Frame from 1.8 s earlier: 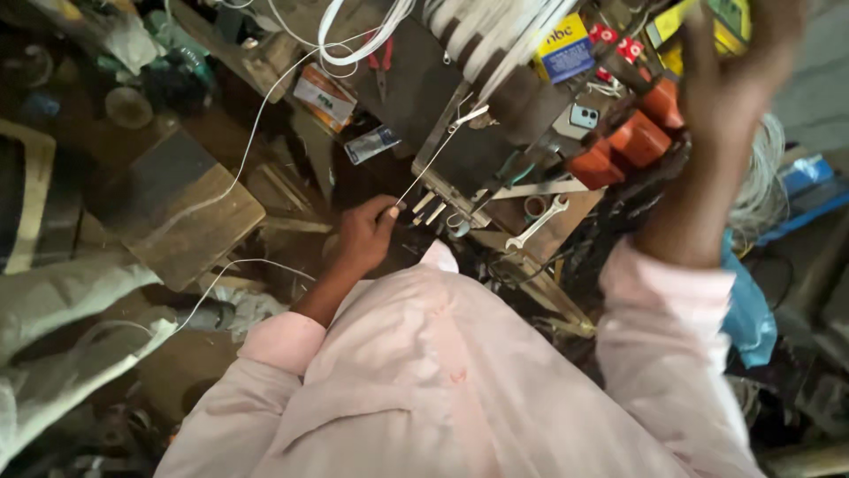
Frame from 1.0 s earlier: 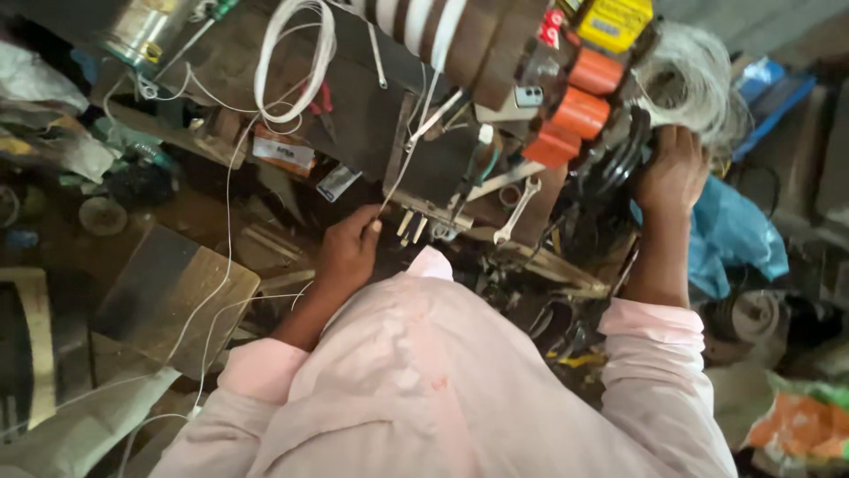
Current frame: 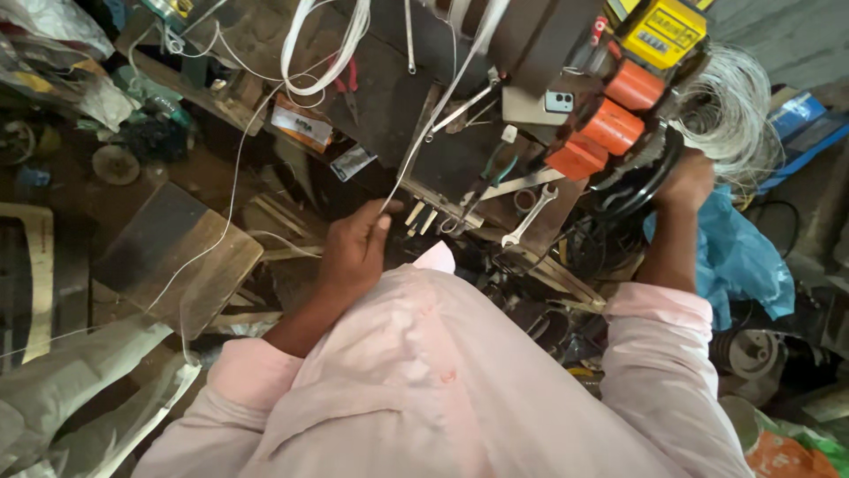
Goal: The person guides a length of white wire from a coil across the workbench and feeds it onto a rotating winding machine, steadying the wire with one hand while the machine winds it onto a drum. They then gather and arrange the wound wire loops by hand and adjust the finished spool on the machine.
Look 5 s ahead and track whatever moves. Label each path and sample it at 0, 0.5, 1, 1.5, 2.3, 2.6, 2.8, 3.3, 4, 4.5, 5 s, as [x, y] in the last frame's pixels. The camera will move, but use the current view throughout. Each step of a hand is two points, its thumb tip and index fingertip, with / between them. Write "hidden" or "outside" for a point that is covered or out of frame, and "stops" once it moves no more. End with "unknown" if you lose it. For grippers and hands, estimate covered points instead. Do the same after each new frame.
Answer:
stepped winding drum with white wire loops: [511, 24] [512, 17] [491, 29] [480, 43] [477, 18] [522, 17] [465, 30] [459, 31] [527, 13] outside [481, 9]
long white wire strand: [397, 186] [403, 181] [393, 202] [385, 202] [391, 186] [396, 185] [396, 187] [394, 188] [386, 211] [387, 212] [399, 194]
left hand: [386, 216]/[397, 204] [383, 221]/[392, 193] [368, 247]/[376, 218] [362, 245]/[371, 218] [369, 228]/[377, 197] [372, 227]/[381, 198] [374, 228]/[383, 202] [373, 229]/[378, 204] [365, 254]/[372, 227] [363, 258]/[373, 226] [375, 238]/[383, 211]
right hand: [662, 151]/[676, 156] [628, 170]/[639, 171] [609, 201]/[631, 201] [622, 218]/[636, 209] [678, 178]/[682, 174] [670, 150]/[688, 159] [672, 149]/[683, 151] [652, 153]/[664, 162] [616, 200]/[637, 202] [638, 216]/[652, 202] [679, 177]/[685, 179]

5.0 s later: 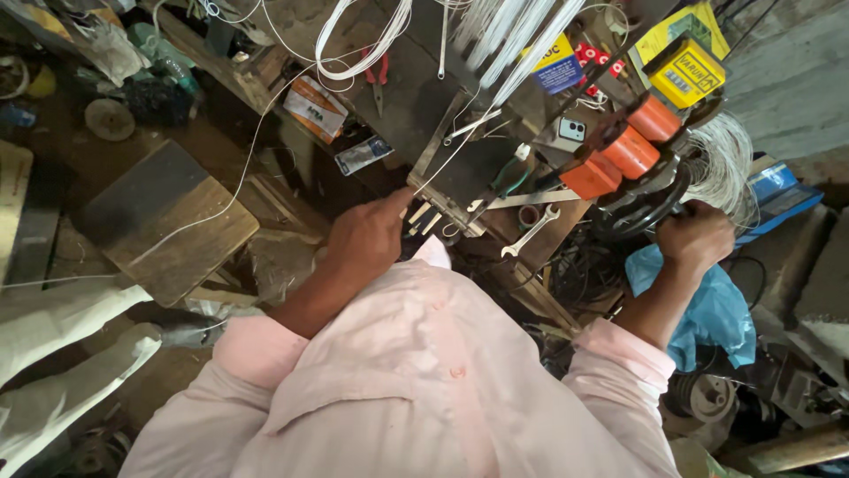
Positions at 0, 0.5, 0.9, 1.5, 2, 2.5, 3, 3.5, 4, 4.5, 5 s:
stepped winding drum with white wire loops: [517, 29] [508, 36] [518, 39] [496, 43] [491, 59] [489, 55] [488, 54] [498, 37] [517, 52] [501, 38] [491, 50]
right hand: [677, 212]/[681, 215] [675, 179]/[686, 189] [655, 185]/[669, 196] [614, 229]/[637, 232] [619, 243]/[627, 237] [651, 236]/[662, 222] [673, 210]/[681, 204] [667, 185]/[680, 192] [667, 185]/[674, 196] [655, 190]/[663, 201] [645, 195]/[656, 201]

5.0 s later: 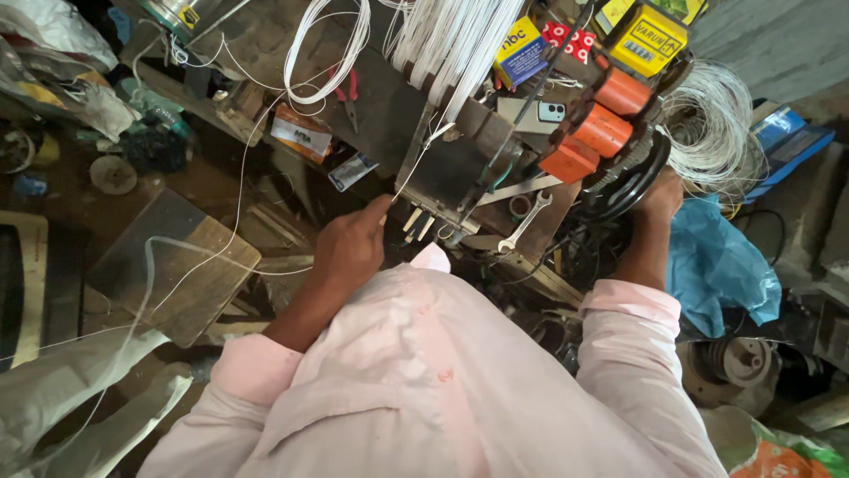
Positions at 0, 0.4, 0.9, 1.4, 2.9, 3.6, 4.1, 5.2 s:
black hand crank wheel: [627, 175] [629, 177] [627, 179] [626, 179] [629, 179] [629, 182] [629, 179] [643, 157]
stepped winding drum with white wire loops: [454, 46] [449, 58] [474, 51] [504, 37] [477, 40] [448, 38] [443, 50] [449, 31]
left hand: [382, 222]/[389, 198] [379, 225]/[390, 199] [381, 227]/[388, 202] [378, 229]/[385, 206] [376, 225]/[382, 200] [377, 219]/[383, 193] [379, 220]/[383, 199] [386, 205]/[392, 187]
right hand: [633, 167]/[647, 171] [629, 169]/[643, 171] [624, 178]/[635, 185] [620, 182]/[633, 188] [615, 215]/[630, 211] [637, 213]/[649, 201] [647, 212]/[654, 203] [690, 117]/[724, 77]

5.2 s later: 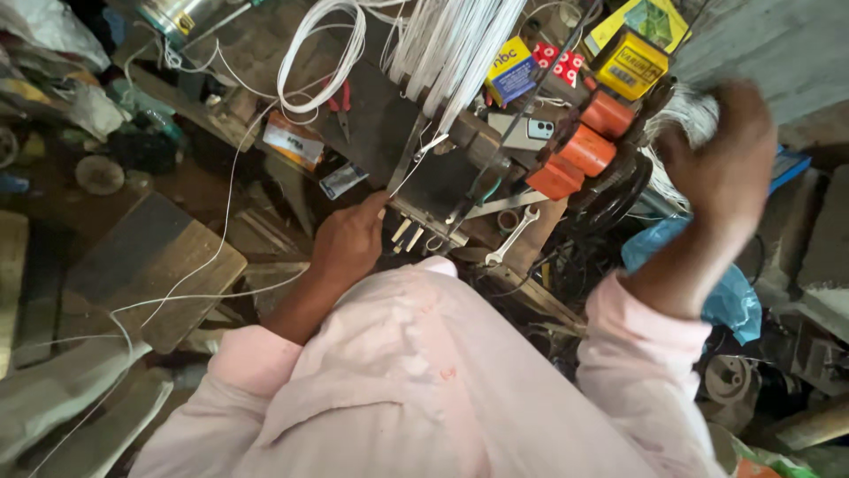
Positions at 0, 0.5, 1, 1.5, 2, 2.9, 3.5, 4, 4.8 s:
stepped winding drum with white wire loops: [448, 53] outside outside outside outside outside outside outside outside
long white wire strand: [402, 182] [411, 184] [405, 170] [381, 135] stops
short piece of tie wire: hidden hidden hidden hidden hidden hidden [369, 69] [424, 120] [414, 132]
left hand: [382, 213]/[389, 196] [388, 219]/[392, 204] [385, 197]/[391, 190] [313, 103]/[309, 101] outside outside [351, 80]/[349, 78] [401, 82]/[404, 78] [417, 111]/[422, 113]

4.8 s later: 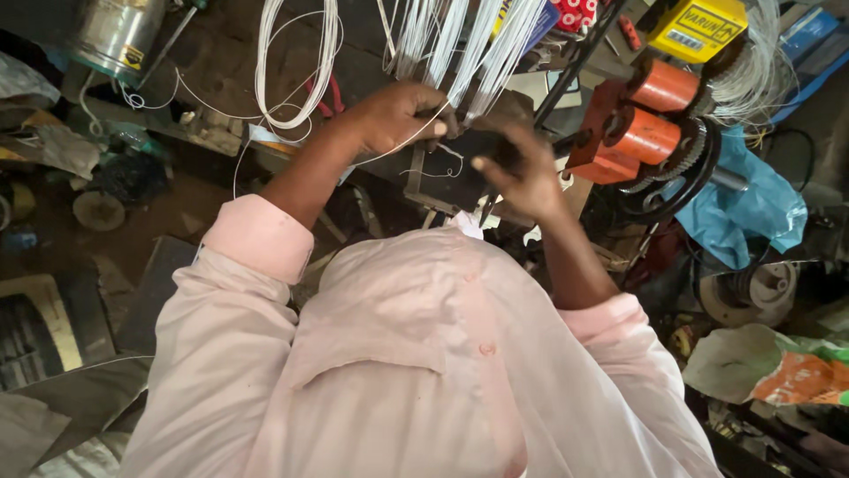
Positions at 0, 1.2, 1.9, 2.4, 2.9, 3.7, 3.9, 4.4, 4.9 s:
stepped winding drum with white wire loops: [484, 40] [484, 40] [484, 40] [484, 40] [484, 40] [484, 40] [484, 40] [484, 40] [539, 0]
short piece of tie wire: [444, 157] [445, 127] [426, 91] [457, 132] [500, 105] hidden hidden hidden hidden
left hand: [444, 132]/[448, 131] [405, 127]/[402, 113] [352, 83]/[339, 68] [420, 139]/[415, 124] [487, 103]/[476, 80] [490, 95]/[483, 90] [493, 95]/[481, 83] [474, 86]/[489, 66] [488, 70]/[493, 63]
right hand: [481, 165]/[487, 127] [481, 129]/[488, 112] [553, 125]/[549, 124] [489, 152]/[492, 131] [527, 117]/[524, 124] [514, 65]/[515, 63] [513, 74]/[523, 88] [520, 77]/[522, 77] [520, 107]/[516, 92]

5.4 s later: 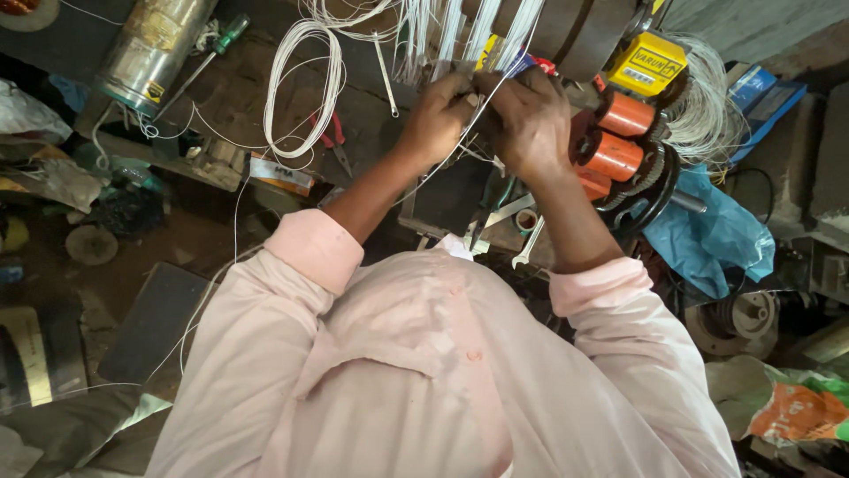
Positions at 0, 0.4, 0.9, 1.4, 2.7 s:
left hand: [476, 97]/[477, 96] [494, 90]/[483, 75] [492, 90]/[483, 79] [464, 85]/[479, 69] [490, 89]/[484, 80]
right hand: [483, 114]/[481, 78] [519, 99]/[543, 90] [507, 138]/[521, 99] [512, 94]/[513, 92] [486, 121]/[487, 126]

